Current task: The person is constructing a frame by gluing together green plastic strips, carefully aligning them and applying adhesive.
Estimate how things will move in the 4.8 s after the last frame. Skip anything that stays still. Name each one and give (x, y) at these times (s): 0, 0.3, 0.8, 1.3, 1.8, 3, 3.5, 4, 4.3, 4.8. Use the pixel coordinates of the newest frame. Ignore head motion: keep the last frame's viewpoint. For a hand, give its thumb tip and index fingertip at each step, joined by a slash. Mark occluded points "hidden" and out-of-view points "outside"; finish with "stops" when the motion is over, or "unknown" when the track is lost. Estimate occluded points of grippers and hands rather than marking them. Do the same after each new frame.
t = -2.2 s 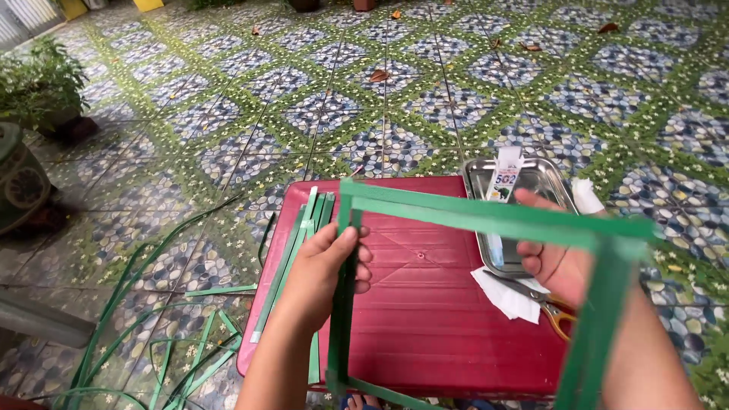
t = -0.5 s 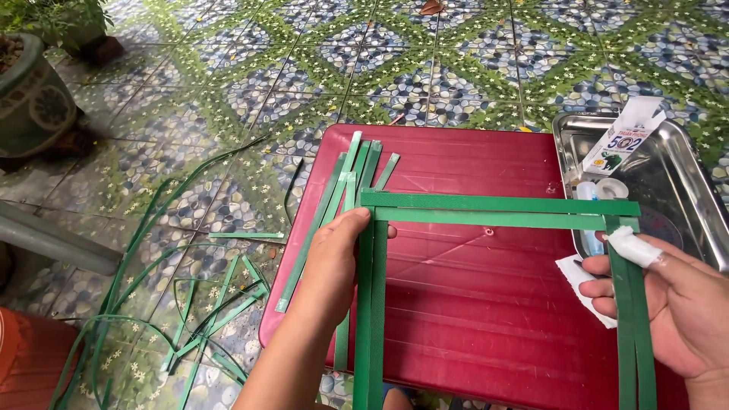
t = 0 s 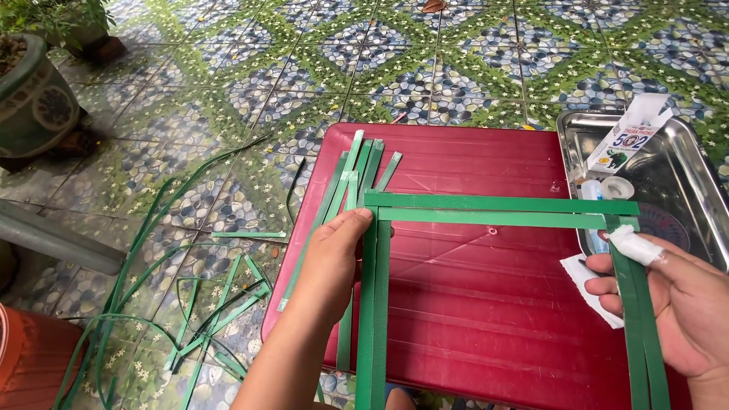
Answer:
square frame of green plastic strips: (501, 313) (504, 313) (508, 315) (509, 316) (491, 316) (490, 285) stops
left hand: (368, 214)/(369, 231) (369, 216)/(370, 232) (378, 220)/(381, 231) (380, 217)/(384, 232) (369, 209)/(384, 223) (378, 218)/(390, 223) (379, 216)/(389, 224) (380, 218)/(390, 226) (380, 220)/(393, 215) (374, 215)/(392, 219)
right hand: (636, 246)/(610, 239) (636, 244)/(610, 238) (636, 245)/(618, 235) (644, 243)/(618, 234) (633, 242)/(586, 243) (615, 248)/(576, 245) (620, 241)/(580, 244) stops

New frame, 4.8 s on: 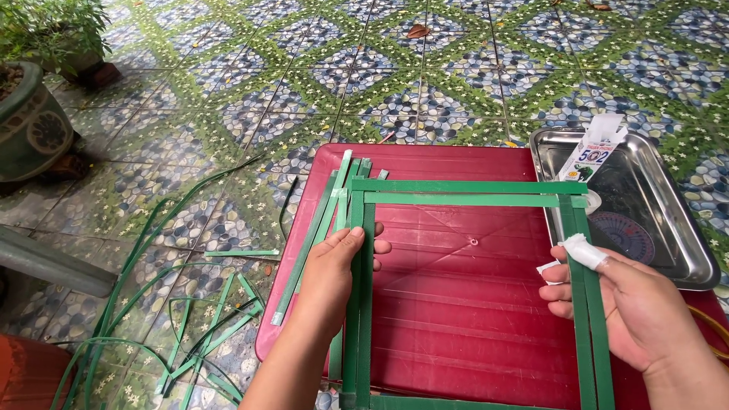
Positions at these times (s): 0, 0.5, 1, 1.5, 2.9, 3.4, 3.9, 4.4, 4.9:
square frame of green plastic strips: (472, 293) (471, 294) (473, 295) (472, 342) (465, 224) (459, 228) (467, 228) (464, 226) (462, 222)
left hand: (361, 229)/(378, 233) (360, 229)/(382, 229) (363, 231)/(383, 229) (350, 228)/(335, 200) (364, 237)/(378, 235) (352, 233)/(347, 222) (358, 239)/(352, 217) (346, 224)/(364, 213) (345, 230)/(361, 211)
right hand: (585, 251)/(553, 252) (587, 256)/(550, 253) (590, 257)/(554, 254) (566, 266)/(534, 275) (558, 258)/(542, 253) (560, 264)/(536, 253) (571, 267)/(544, 248) stops

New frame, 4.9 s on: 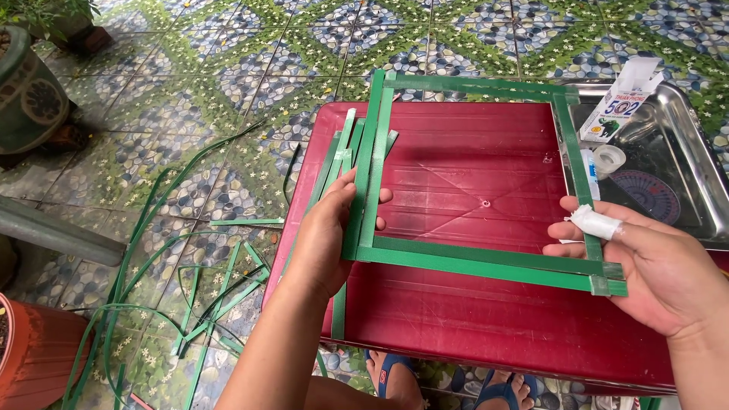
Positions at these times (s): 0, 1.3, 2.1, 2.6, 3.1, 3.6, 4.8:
square frame of green plastic strips: (476, 179) (479, 154) (476, 162) (474, 163) outside (432, 230) (480, 188)
left hand: (349, 188)/(366, 169) (363, 197)/(360, 168) (362, 200)/(362, 171) (361, 200)/(361, 170) (459, 238)/(423, 196) (316, 183)/(396, 160) (342, 198)/(435, 206)
right hand: (589, 225)/(563, 206) (599, 219)/(567, 202) (596, 219)/(566, 207) (598, 216)/(567, 199) outside/(720, 122) (447, 332)/(432, 283) (615, 204)/(597, 189)

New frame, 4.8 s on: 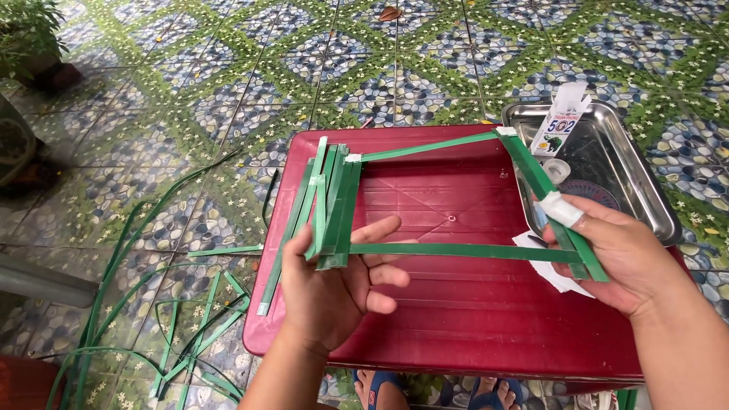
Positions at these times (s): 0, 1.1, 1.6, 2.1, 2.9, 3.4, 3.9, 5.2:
square frame of green plastic strips: (439, 205) (448, 242) (438, 272) (426, 274) (430, 262) (415, 255) stops
green plastic strip: hidden (319, 203) (281, 168) (470, 216) (553, 258) (532, 266) (511, 271) (506, 269)
left hand: (311, 223)/(399, 225) (310, 273)/(300, 269) (270, 237)/(266, 229) (447, 294)/(443, 292) (488, 380)/(480, 335) (466, 359)/(462, 330) (494, 379)/(481, 315) (509, 369)/(508, 324)
right hand: (558, 212)/(544, 199) (527, 223)/(524, 209) (526, 222)/(516, 210) (537, 235)/(521, 229) (563, 258)/(548, 250) (540, 257)/(528, 238) (522, 261)/(513, 248) (509, 257)/(502, 237)

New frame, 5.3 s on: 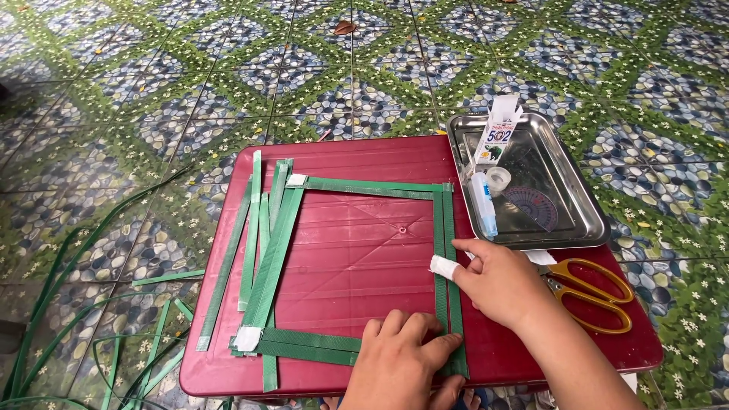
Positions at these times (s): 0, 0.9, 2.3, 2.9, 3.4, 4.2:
dark green plastic strip: (227, 262) (227, 262) (227, 262) (227, 262) (227, 262) (232, 241)
left hand: (460, 381)/(457, 335) (461, 382)/(457, 340) (459, 383)/(455, 344) (274, 263)/(268, 246) (252, 275)/(250, 280) (247, 260)/(247, 269)
right hand: (454, 267)/(450, 245) (452, 274)/(447, 249) (467, 316)/(447, 253) (467, 314)/(446, 255) (466, 319)/(448, 248) (497, 391)/(473, 407)

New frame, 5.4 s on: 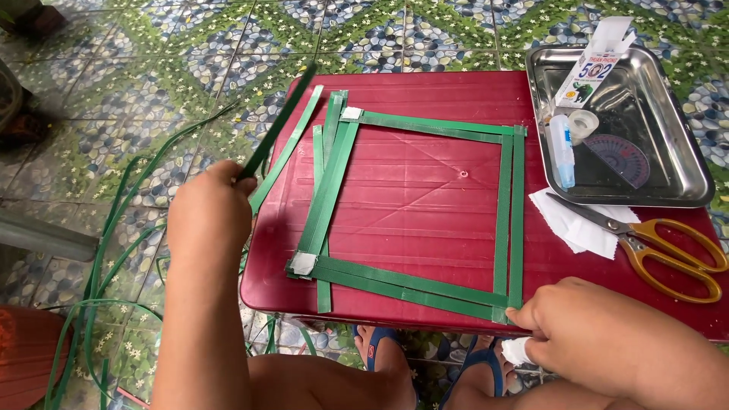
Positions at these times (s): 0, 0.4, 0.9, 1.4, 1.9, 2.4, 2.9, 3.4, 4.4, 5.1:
dark green plastic strip: (273, 131) (354, 208) (395, 251) (413, 257) (420, 262) (415, 259) (430, 265) (444, 266) (413, 251) (429, 254)
left hand: (244, 185)/(246, 185) (306, 208)/(311, 214) (347, 234)/(344, 240) (363, 237)/(361, 242) (382, 244)/(377, 249) (331, 210)/(324, 212) (329, 239)/(307, 224) (339, 238)/(309, 218) (311, 207)/(300, 208) (304, 219)/(308, 222)
right hand: (539, 338)/(543, 357) (544, 338)/(576, 352) (546, 335)/(569, 355) (545, 336)/(572, 352) (545, 335)/(574, 349) (547, 334)/(570, 354) (537, 334)/(524, 336) (536, 332)/(534, 351) (532, 331)/(524, 343) (530, 332)/(538, 356)

